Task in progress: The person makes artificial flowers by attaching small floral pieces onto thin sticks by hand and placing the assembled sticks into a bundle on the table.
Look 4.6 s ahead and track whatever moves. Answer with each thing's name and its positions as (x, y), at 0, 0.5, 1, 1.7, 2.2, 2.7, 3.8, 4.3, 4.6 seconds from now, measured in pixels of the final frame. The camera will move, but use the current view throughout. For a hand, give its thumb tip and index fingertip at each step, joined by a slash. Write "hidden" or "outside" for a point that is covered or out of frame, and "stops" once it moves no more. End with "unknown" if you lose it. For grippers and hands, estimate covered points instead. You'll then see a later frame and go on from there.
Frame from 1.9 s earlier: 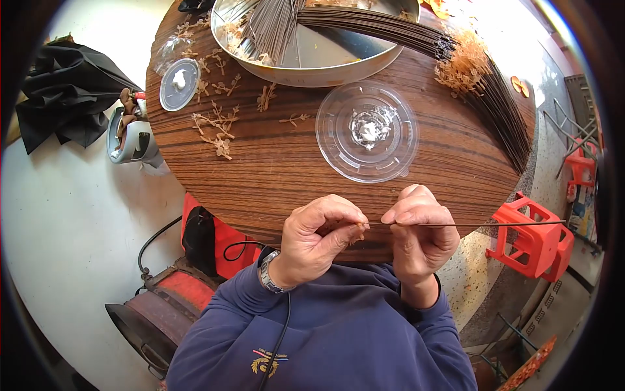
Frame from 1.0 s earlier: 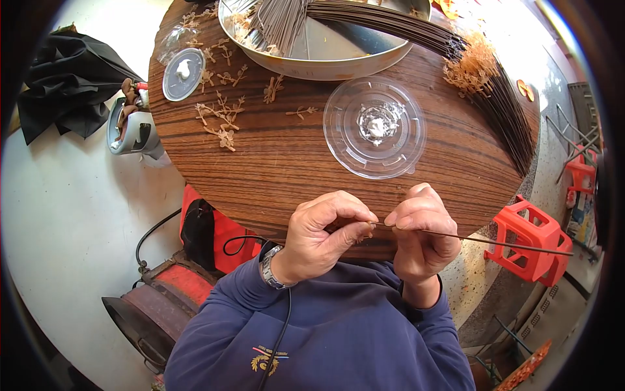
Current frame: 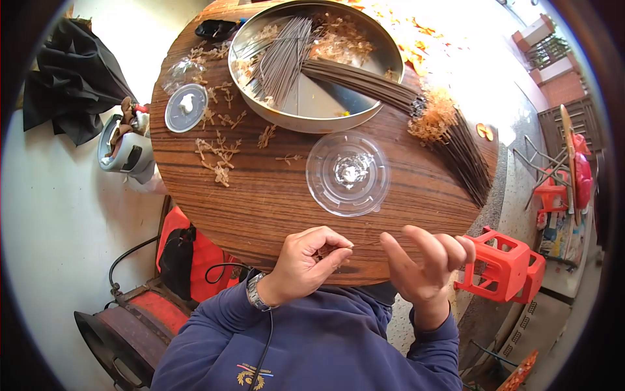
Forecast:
thin brown stick: (415, 246) (481, 189) (466, 132) hidden hidden hidden hidden hidden hidden
thin brown stick: hidden hidden hidden hidden hidden (447, 74) (424, 235) (423, 242) (422, 241)
handful of small peach floral pieces: (322, 253) (332, 259) (320, 248) (315, 251) (315, 245) (307, 234) (317, 243) (315, 248) (315, 249)
small peach floral sprig: (402, 204) (448, 160) (441, 108) hidden hidden hidden hidden hidden hidden
left hand: (345, 251)/(346, 248) (340, 245)/(348, 238) (336, 251)/(348, 234) (334, 248)/(344, 228) (333, 247)/(342, 223) (326, 238)/(327, 211) (340, 246)/(340, 236) stops
right hand: (400, 249)/(395, 243) (475, 185)/(475, 187) (462, 100)/(461, 98) (392, 79)/(393, 76) (397, 75)/(399, 73) (447, 69)/(445, 74) (376, 237)/(386, 232) (373, 236)/(381, 234) (370, 236)/(379, 234)

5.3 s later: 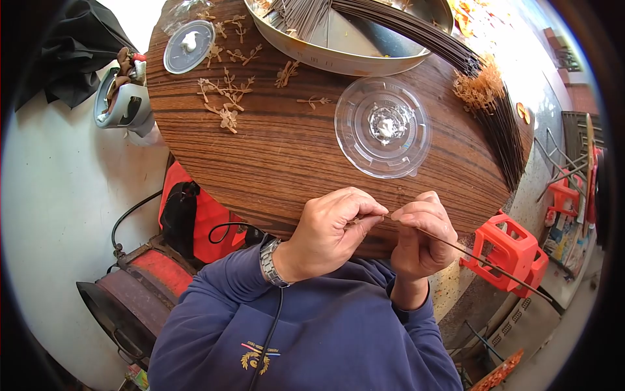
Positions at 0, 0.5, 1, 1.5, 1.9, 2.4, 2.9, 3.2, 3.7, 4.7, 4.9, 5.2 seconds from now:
thin brown stick: (474, 257) (470, 238) (464, 263) (469, 240) (466, 251) (464, 261) (469, 219) (462, 208) (504, 208) hidden hidden hidden
small peach floral sprig: (386, 216) (384, 215) (384, 218) (385, 216) (386, 217) (387, 219) (386, 217) (387, 216) (445, 181) hidden hidden hidden
left hand: (378, 217)/(381, 210) (377, 217)/(378, 210) (377, 218)/(378, 212) (377, 219)/(376, 212) (377, 220)/(378, 213) (379, 221)/(380, 213) (382, 218)/(385, 213) (382, 220)/(386, 212) (366, 200)/(375, 200) (375, 214)/(382, 196) (376, 218)/(380, 202) (376, 221)/(380, 205)
right hand: (397, 214)/(405, 215) (404, 211)/(414, 213) (391, 213)/(400, 217) (399, 213)/(412, 215) (397, 213)/(408, 216) (394, 213)/(402, 217) (460, 263)/(473, 259) (439, 223)/(435, 212) (486, 199)/(491, 203) (457, 28)/(459, 27) (447, 30)/(449, 29) (447, 31)/(449, 29)

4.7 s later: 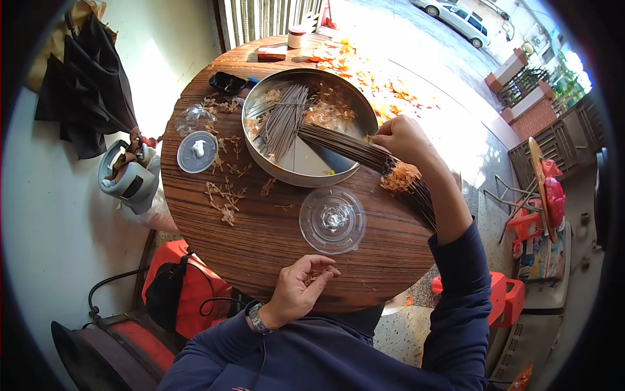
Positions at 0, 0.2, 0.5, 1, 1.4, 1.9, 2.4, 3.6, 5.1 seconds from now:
thin brown stick: hidden hidden hidden hidden (432, 192) (408, 235) (404, 236) (404, 251) (392, 278)
handful of small peach floral pieces: (314, 276) (313, 280) (311, 280) (309, 277) (305, 272) (296, 266) (285, 261) (313, 273) (313, 269)
left hand: (330, 272)/(332, 261) (330, 274)/(332, 265) (330, 276)/(332, 267) (327, 272)/(328, 263) (323, 269)/(322, 259) (297, 279)/(303, 249) (290, 275)/(293, 241) (323, 277)/(326, 265) (324, 269)/(327, 269)
right hand: (377, 141)/(380, 138) (371, 144)/(374, 141) (371, 144)/(374, 141) (388, 125)/(390, 126) (424, 207)/(421, 197) (398, 247)/(397, 238) (393, 248)/(392, 239) (388, 257)/(384, 253) (356, 272)/(366, 270)

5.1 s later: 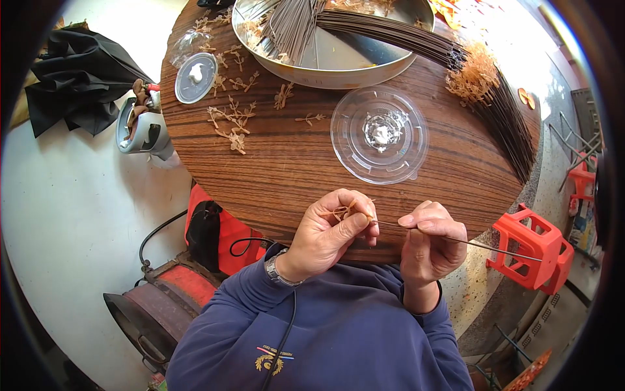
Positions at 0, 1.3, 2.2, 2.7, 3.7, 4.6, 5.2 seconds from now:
thin brown stick: (461, 241) (458, 245) (463, 239) (529, 193) hidden hidden hidden
handful of small peach floral pieces: (346, 213) (346, 221) (353, 224) hidden hidden hidden hidden
small peach floral sprig: (370, 219) (371, 217) (381, 223) (508, 138) hidden hidden hidden
left hand: (362, 215)/(368, 214) (367, 218)/(366, 216) (378, 223)/(381, 222) (368, 217)/(389, 217) (374, 239)/(394, 226) (374, 240)/(394, 228) (368, 255)/(388, 250)
right hand: (410, 223)/(425, 223) (397, 220)/(407, 220) (439, 238)/(438, 229) (521, 200)/(524, 192) (422, 27)/(428, 22) (437, 23)/(439, 20) (483, 241)/(488, 231)

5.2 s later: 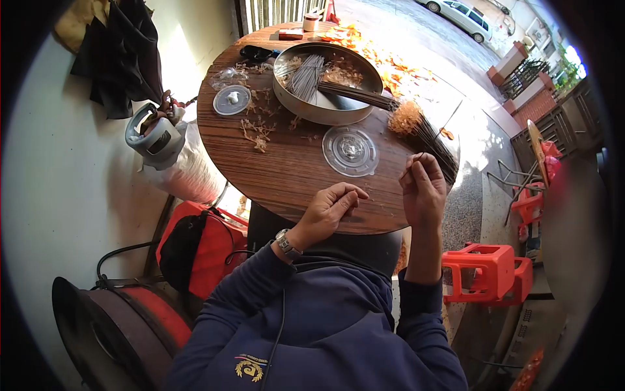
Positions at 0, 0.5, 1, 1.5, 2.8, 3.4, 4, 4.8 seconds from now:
thin brown stick: (426, 156) (417, 184) (422, 193) (435, 211) (437, 224) (416, 187) (422, 197) (427, 135)
handful of small peach floral pieces: hidden hidden (356, 204) (359, 222) (351, 226) (349, 209) (358, 205) (349, 186)
small peach floral sprig: hidden hidden (364, 202) (380, 224) (377, 222) (367, 204) (374, 188) (406, 117)
left hand: (356, 194)/(366, 196) (364, 203)/(370, 197) (360, 200)/(357, 195) (364, 217)/(368, 216) (365, 222)/(369, 218) (363, 206)/(364, 208) (355, 195)/(360, 201) (344, 190)/(345, 186)
right hand: (416, 162)/(416, 156) (394, 193)/(395, 190) (387, 197)/(391, 195) (404, 215)/(408, 210) (391, 218)/(398, 215) (387, 205)/(389, 203) (419, 198)/(418, 195) (415, 109)/(415, 108)

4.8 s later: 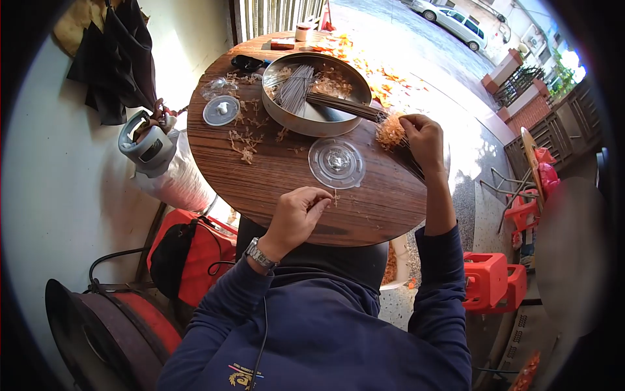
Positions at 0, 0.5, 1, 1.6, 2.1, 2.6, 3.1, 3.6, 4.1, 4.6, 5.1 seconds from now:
thin brown stick: hidden hidden hidden hidden hidden (408, 134) (406, 185) (412, 201) (423, 248) (418, 245) (419, 251)
handful of small peach floral pieces: (332, 198) hidden hidden hidden hidden hidden (321, 203) (320, 204) (322, 224) (319, 225) (312, 224)
left hand: (328, 203)/(328, 199) (332, 206)/(338, 200) (333, 198)/(328, 195) (315, 185)/(317, 186) (308, 186)/(315, 181) (311, 191)/(316, 185) (317, 189)/(320, 193) (325, 201)/(333, 196) (335, 222)/(342, 224) stops
right hand: (402, 120)/(402, 119) (366, 105)/(366, 104) (369, 98)/(371, 97) (371, 96)/(375, 96) (371, 89)/(374, 90) (389, 150)/(389, 145) (374, 197)/(377, 194) (377, 203)/(381, 200) (380, 237)/(394, 235) (378, 236)/(391, 232) (369, 229)/(378, 228)

